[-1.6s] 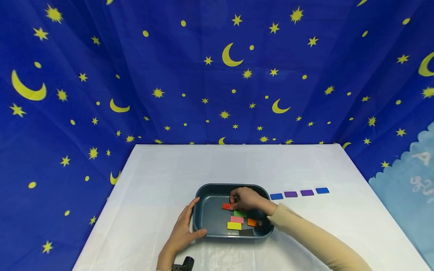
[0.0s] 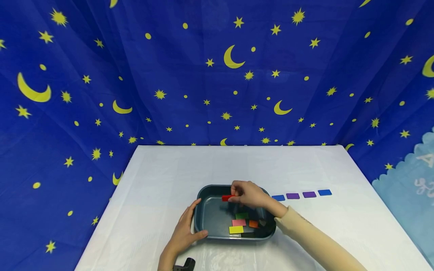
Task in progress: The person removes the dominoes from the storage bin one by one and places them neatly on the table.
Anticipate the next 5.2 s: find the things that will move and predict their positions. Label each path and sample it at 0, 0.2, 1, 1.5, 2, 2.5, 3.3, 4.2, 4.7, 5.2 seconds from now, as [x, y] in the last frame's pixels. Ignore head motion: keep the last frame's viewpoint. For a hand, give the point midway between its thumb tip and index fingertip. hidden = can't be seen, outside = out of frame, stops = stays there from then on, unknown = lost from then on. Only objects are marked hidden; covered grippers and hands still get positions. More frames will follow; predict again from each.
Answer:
red domino: [228, 198] [235, 192] [276, 187] [279, 203] [281, 209] stops
right hand: [230, 199] [237, 192] [277, 187] [280, 200] [283, 208] [285, 209] [284, 208] [252, 189] [244, 210] [242, 211]

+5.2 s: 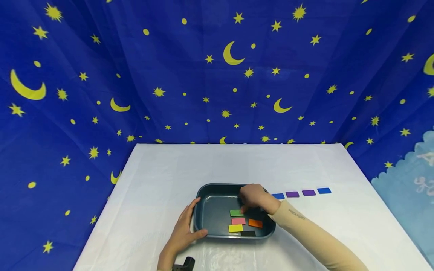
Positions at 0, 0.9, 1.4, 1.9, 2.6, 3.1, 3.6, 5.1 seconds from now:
green domino: [237, 213] [230, 213] [229, 214] [228, 213] [229, 211] [243, 193] [273, 186] [295, 205]
right hand: [241, 210] [233, 213] [233, 214] [232, 215] [232, 210] [245, 192] [274, 184] [299, 205]

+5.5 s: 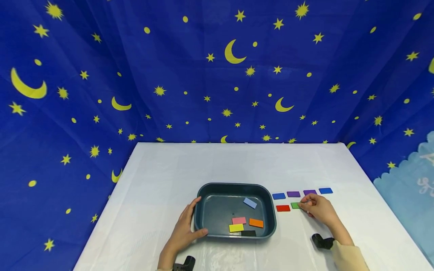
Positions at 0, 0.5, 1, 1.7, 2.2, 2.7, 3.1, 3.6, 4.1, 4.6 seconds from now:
pink domino: [239, 221] [239, 221] [239, 221] [239, 221] [235, 218] [225, 213] [225, 213] [225, 213] [224, 213] [224, 208]
right hand: [300, 205] [292, 200] [257, 191] [237, 215] [236, 216] [227, 211] [228, 214] [228, 215] [227, 215] [226, 211]

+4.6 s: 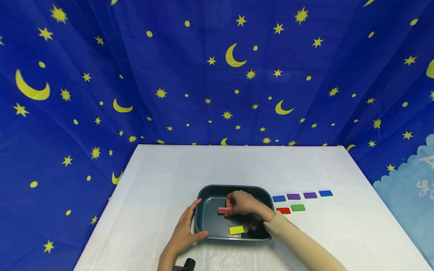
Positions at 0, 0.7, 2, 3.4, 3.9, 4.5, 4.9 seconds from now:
pink domino: [224, 210] [232, 201] [286, 188] [312, 205] stops
right hand: [226, 213] [233, 203] [288, 187] [317, 206] [319, 209] [318, 209] [314, 206]

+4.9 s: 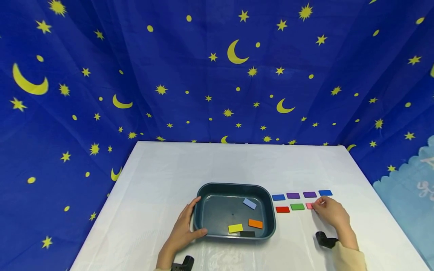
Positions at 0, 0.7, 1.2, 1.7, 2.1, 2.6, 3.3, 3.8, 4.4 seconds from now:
yellow domino: [235, 228] [235, 228] [235, 228] [235, 229] [232, 223] [225, 218] stops
right hand: [314, 206] [264, 197] [239, 212] [237, 222] [234, 219] [227, 213] [227, 218] stops

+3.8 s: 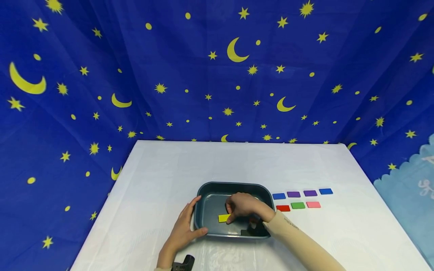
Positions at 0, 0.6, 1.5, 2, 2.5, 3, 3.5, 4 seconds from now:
yellow domino: [224, 218] [223, 217] [231, 204] [250, 194] [276, 184] [307, 189] [321, 196] [328, 201]
right hand: [228, 218] [226, 218] [232, 204] [250, 192] [278, 182] [308, 185] [323, 192] [329, 197]

